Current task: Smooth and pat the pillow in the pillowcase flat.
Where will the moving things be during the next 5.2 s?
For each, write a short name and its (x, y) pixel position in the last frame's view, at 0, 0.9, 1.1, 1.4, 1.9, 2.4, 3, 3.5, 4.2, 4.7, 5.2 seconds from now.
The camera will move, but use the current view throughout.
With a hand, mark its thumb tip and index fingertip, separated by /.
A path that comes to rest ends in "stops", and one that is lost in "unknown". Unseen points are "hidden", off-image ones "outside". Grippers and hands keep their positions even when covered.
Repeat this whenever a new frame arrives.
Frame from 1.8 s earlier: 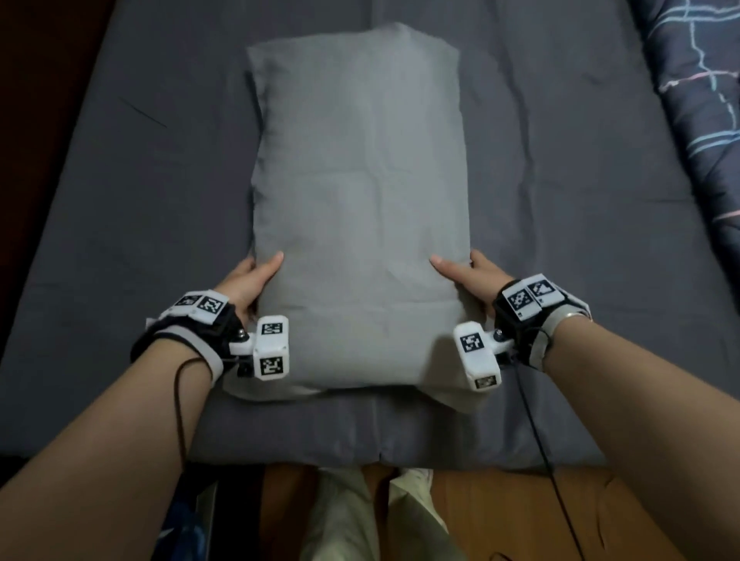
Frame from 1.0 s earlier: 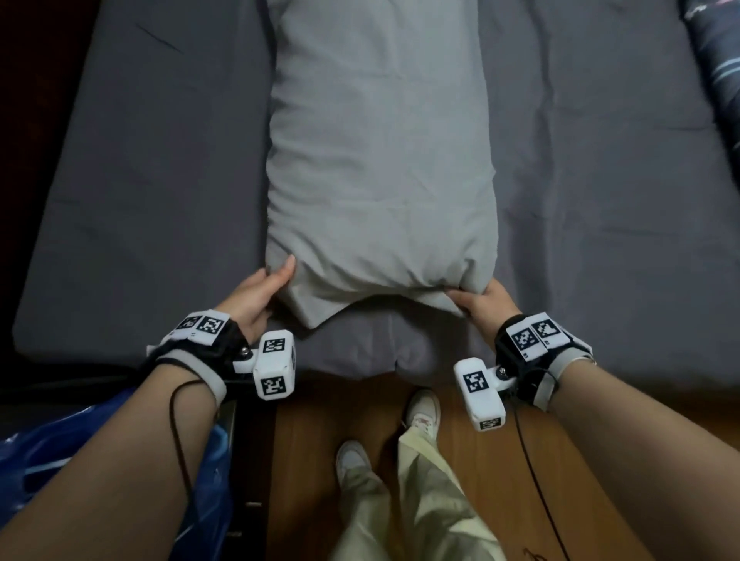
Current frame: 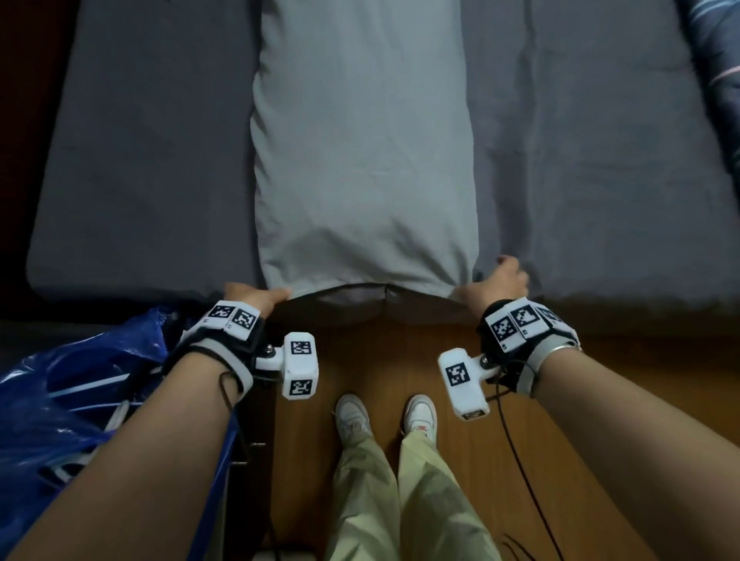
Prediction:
pillow in gray pillowcase: (364, 104) (356, 54) (355, 49) (355, 61) (357, 72) (356, 92) (343, 61) outside (103, 11) (111, 36) (112, 41)
left hand: (296, 293)/(260, 296) (265, 153)/(293, 175) (272, 154)/(292, 166) (271, 155)/(292, 175) (283, 156)/(288, 171) (275, 195)/(286, 204) (295, 165)/(293, 173) outside (31, 121)/(36, 120) outside/(50, 164) (13, 147)/(64, 183)
right hand: (459, 288)/(493, 265) (461, 168)/(434, 193) (474, 159)/(442, 178) (468, 159)/(449, 176) (426, 200)/(418, 204) (430, 227)/(428, 227) (387, 175)/(399, 188) outside (158, 114)/(181, 113) (199, 184)/(202, 176) (190, 170)/(223, 185)

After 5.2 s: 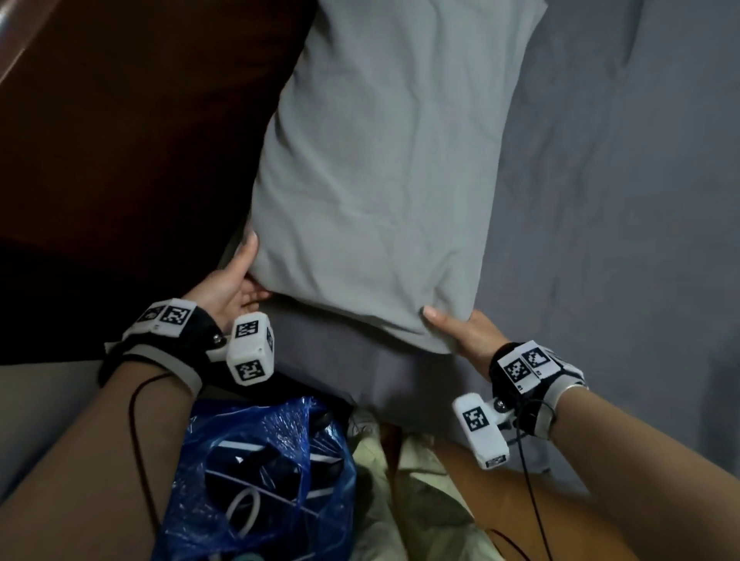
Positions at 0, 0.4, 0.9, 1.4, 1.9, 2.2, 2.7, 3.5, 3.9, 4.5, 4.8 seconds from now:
pillow in gray pillowcase: (387, 150) (381, 163) (373, 190) (368, 186) (374, 155) (375, 132) (377, 141) (382, 161) (383, 163) (382, 170) (380, 184)
left hand: (258, 227)/(271, 251) (250, 272)/(250, 272) (238, 319)/(231, 326) (300, 303)/(310, 314) (259, 206)/(292, 226) (279, 189)/(297, 209) (267, 218)/(289, 217) (360, 238)/(379, 258) (351, 236)/(370, 246) (343, 248)/(364, 256) (344, 262)/(364, 270)
right hand: (423, 311)/(419, 302) (416, 327)/(413, 321) (404, 391)/(413, 412) (386, 369)/(380, 386) (464, 259)/(424, 277) (485, 240)/(429, 254) (434, 262)/(425, 246) (450, 292)/(427, 317) (499, 276)/(454, 319) (482, 245)/(437, 254) (485, 246)/(435, 253)

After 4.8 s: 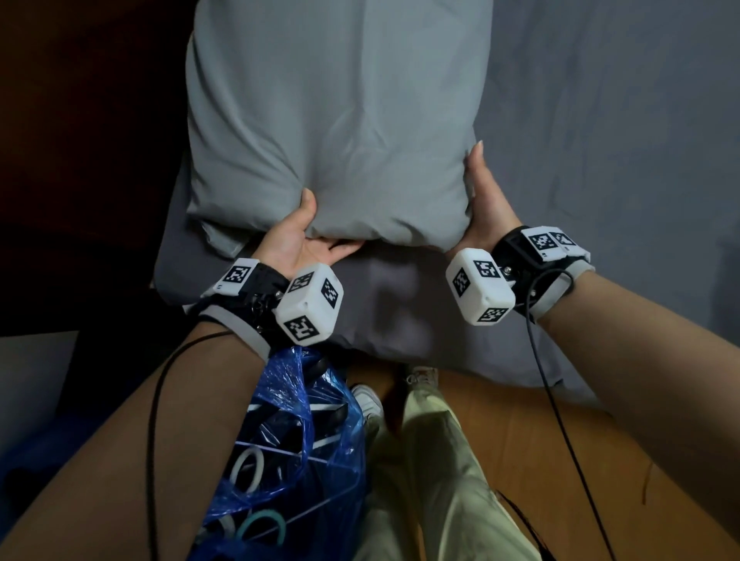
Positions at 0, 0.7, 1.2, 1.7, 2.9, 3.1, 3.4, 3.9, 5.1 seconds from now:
pillow in gray pillowcase: (341, 75) (329, 43) (333, 48) (330, 32) (333, 64) (335, 66) (335, 74) (330, 50) (322, 57)
left hand: (314, 186)/(339, 194) (190, 219)/(205, 252) (222, 229)/(206, 221) (266, 220)/(262, 216) (202, 179)/(206, 206) (200, 175)/(214, 209) (218, 202)/(271, 271) (211, 164)/(236, 190) (161, 190)/(188, 199)
right hand: (478, 141)/(419, 160) (408, 133)/(415, 115) (302, 226)/(292, 152) (305, 177)/(290, 144) (334, 210)/(335, 163) (414, 193)/(466, 164) (415, 205)/(425, 211) (399, 232)/(389, 206) (411, 262)/(401, 232)

